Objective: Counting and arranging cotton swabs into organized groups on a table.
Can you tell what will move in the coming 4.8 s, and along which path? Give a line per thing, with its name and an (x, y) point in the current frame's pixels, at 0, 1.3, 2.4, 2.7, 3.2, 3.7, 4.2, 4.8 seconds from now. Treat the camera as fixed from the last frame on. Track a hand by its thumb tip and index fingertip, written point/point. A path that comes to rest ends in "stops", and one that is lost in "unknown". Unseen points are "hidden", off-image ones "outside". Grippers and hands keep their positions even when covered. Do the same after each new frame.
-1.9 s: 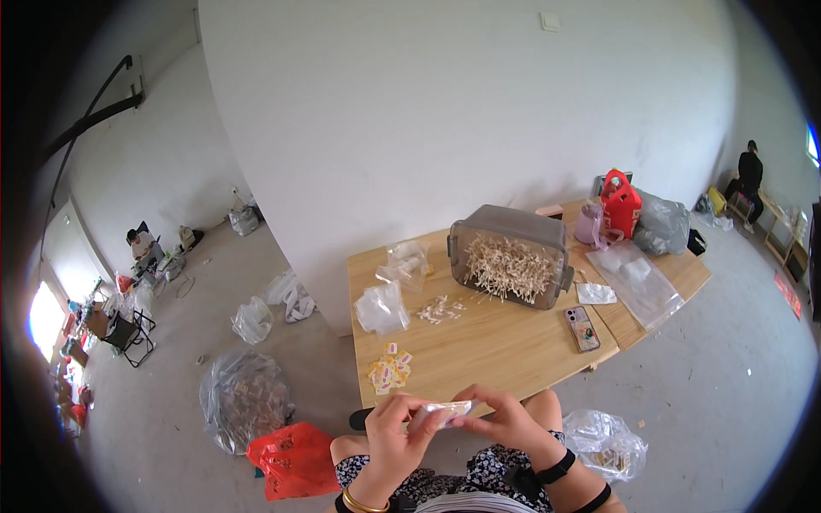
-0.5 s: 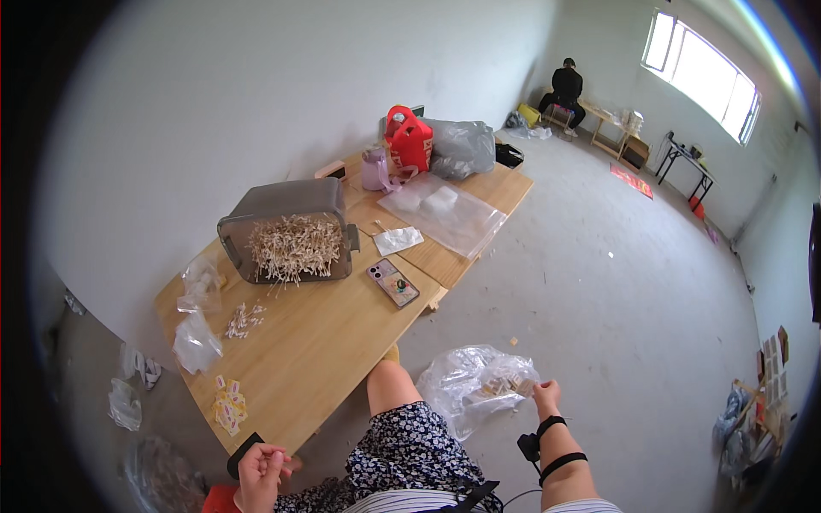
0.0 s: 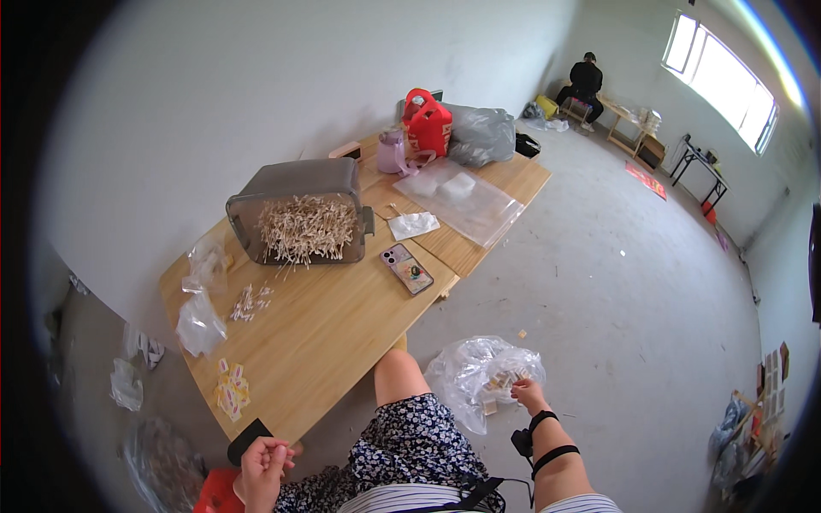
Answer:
small clear packet of cotton swabs: (490, 408) (490, 408) (490, 408) hidden hidden hidden (520, 398) (437, 356)
left hand: (281, 444)/(285, 446) (389, 346)/(376, 340) (379, 353)/(368, 339) (383, 353)/(369, 338) stops
right hand: (512, 387)/(513, 385) (490, 422)/(490, 425) (487, 429)/(494, 422) (484, 426)/(496, 419) (490, 424)/(495, 419) (491, 429)/(495, 429) (521, 415)/(529, 422) (429, 379)/(428, 374)

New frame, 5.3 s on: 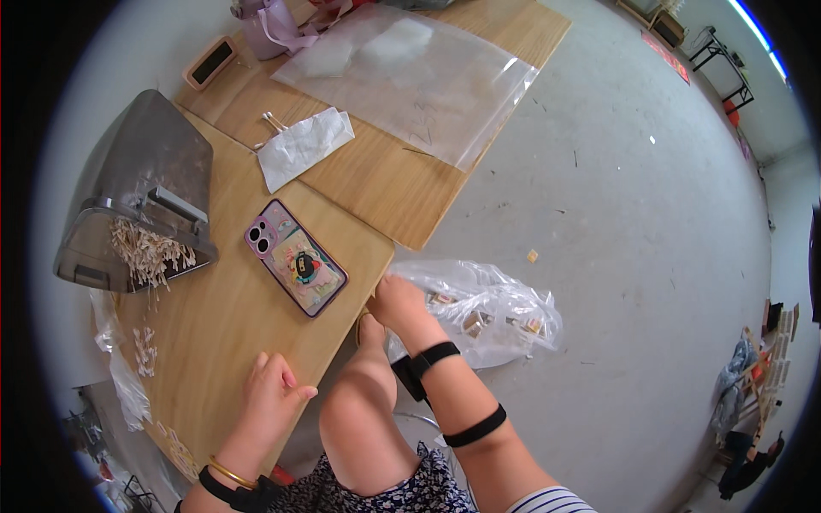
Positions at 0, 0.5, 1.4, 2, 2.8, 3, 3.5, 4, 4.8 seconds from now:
large clear plastic bag holding swab packets: (477, 313) (469, 325) (457, 340) (447, 307) (457, 332) (431, 345) stops
left hand: (309, 396)/(281, 384) (302, 393)/(278, 385) (305, 400)/(277, 387) (303, 401)/(276, 389) (313, 378)/(285, 372) (340, 382)/(327, 373) (274, 489)/(269, 483) (228, 456)/(224, 451) (238, 448)/(229, 441)
right hand: (359, 291)/(379, 278) (439, 360)/(448, 349) (489, 259)/(498, 245) (409, 308)/(431, 289) (380, 338)/(388, 322) (432, 334)/(432, 326) (457, 343)/(451, 343) (217, 395)/(226, 390) (157, 337)/(152, 332)

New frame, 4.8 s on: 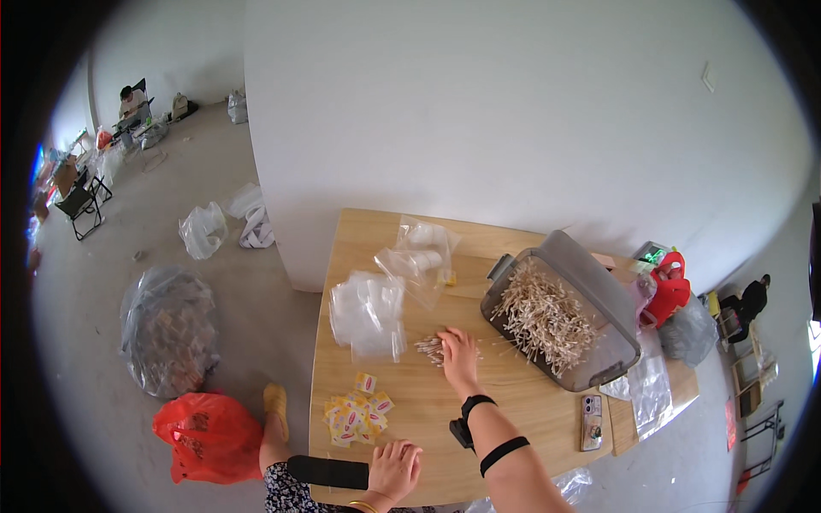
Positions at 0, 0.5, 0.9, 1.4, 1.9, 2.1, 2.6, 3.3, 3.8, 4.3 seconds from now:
small bunch of loose cotton swabs: (439, 349) (432, 425) (457, 432) (446, 430) (439, 427) stops
left hand: (415, 461)/(417, 452) (414, 456)/(412, 447) (442, 450)/(435, 414) (432, 441)/(433, 414) (438, 438)/(427, 407) (442, 434)/(428, 397) (441, 452)/(429, 410) (442, 446)/(428, 404) (445, 447)/(433, 404) (442, 462)/(431, 420)
right hand: (442, 343)/(438, 333) (438, 421)/(435, 409) (483, 417)/(485, 403) (457, 426)/(462, 410) (480, 430)/(488, 417) stops

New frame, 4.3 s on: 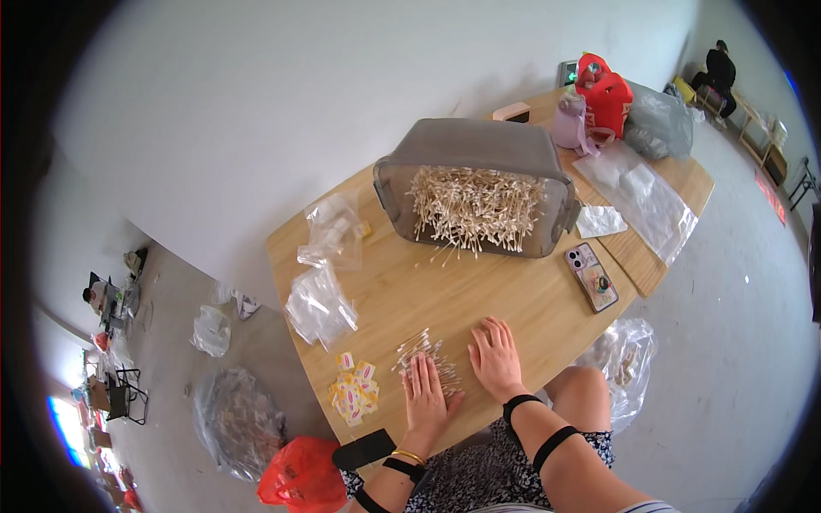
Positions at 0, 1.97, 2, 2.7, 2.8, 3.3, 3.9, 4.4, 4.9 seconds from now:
left hand: (464, 392)/(428, 359) (436, 346)/(410, 316) (435, 346)/(407, 317) (443, 340)/(407, 310) unknown

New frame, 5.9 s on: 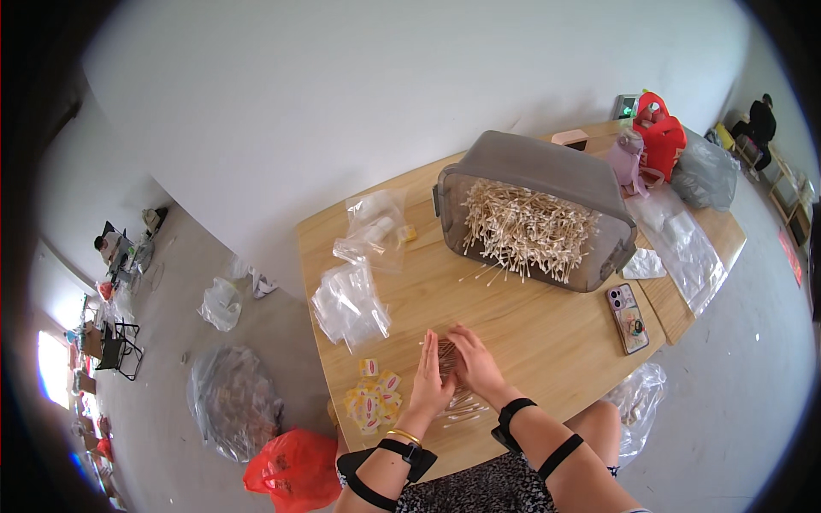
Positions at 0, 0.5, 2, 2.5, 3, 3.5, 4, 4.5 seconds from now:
left hand: (453, 372)/(433, 334) (446, 353)/(439, 343) (464, 348)/(435, 312) (451, 337)/(427, 303) (462, 358)/(440, 318) (471, 352)/(442, 313) (485, 399)/(456, 355) (487, 419)/(461, 378)
right hand: (462, 353)/(450, 335) (502, 345)/(507, 323) stops

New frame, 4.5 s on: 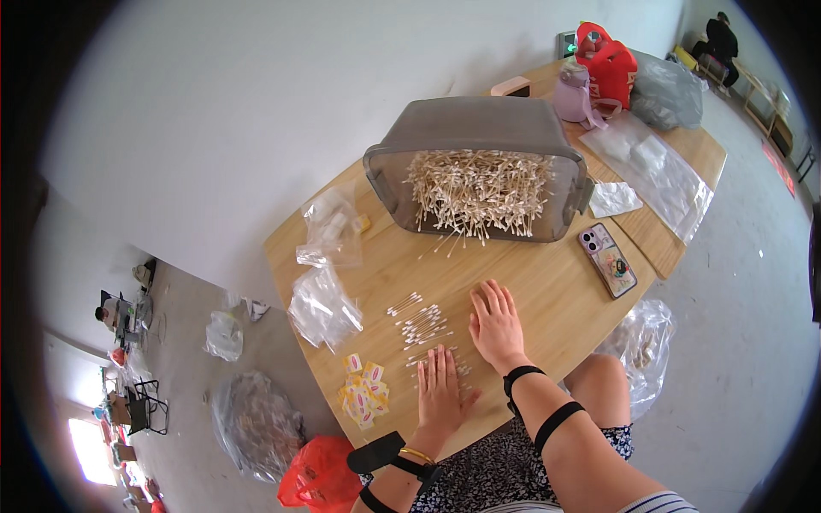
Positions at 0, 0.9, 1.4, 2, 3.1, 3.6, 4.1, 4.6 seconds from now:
small bunch of loose cotton swabs: (426, 341) (430, 352) (438, 357) (436, 351) (439, 349) (437, 345) stops
left hand: (481, 392)/(446, 355) (416, 393)/(387, 369) (426, 385)/(392, 360) (416, 345)/(385, 324) (451, 325)/(413, 298) (475, 359)/(431, 327) (477, 375)/(437, 341) (476, 375)/(438, 342)

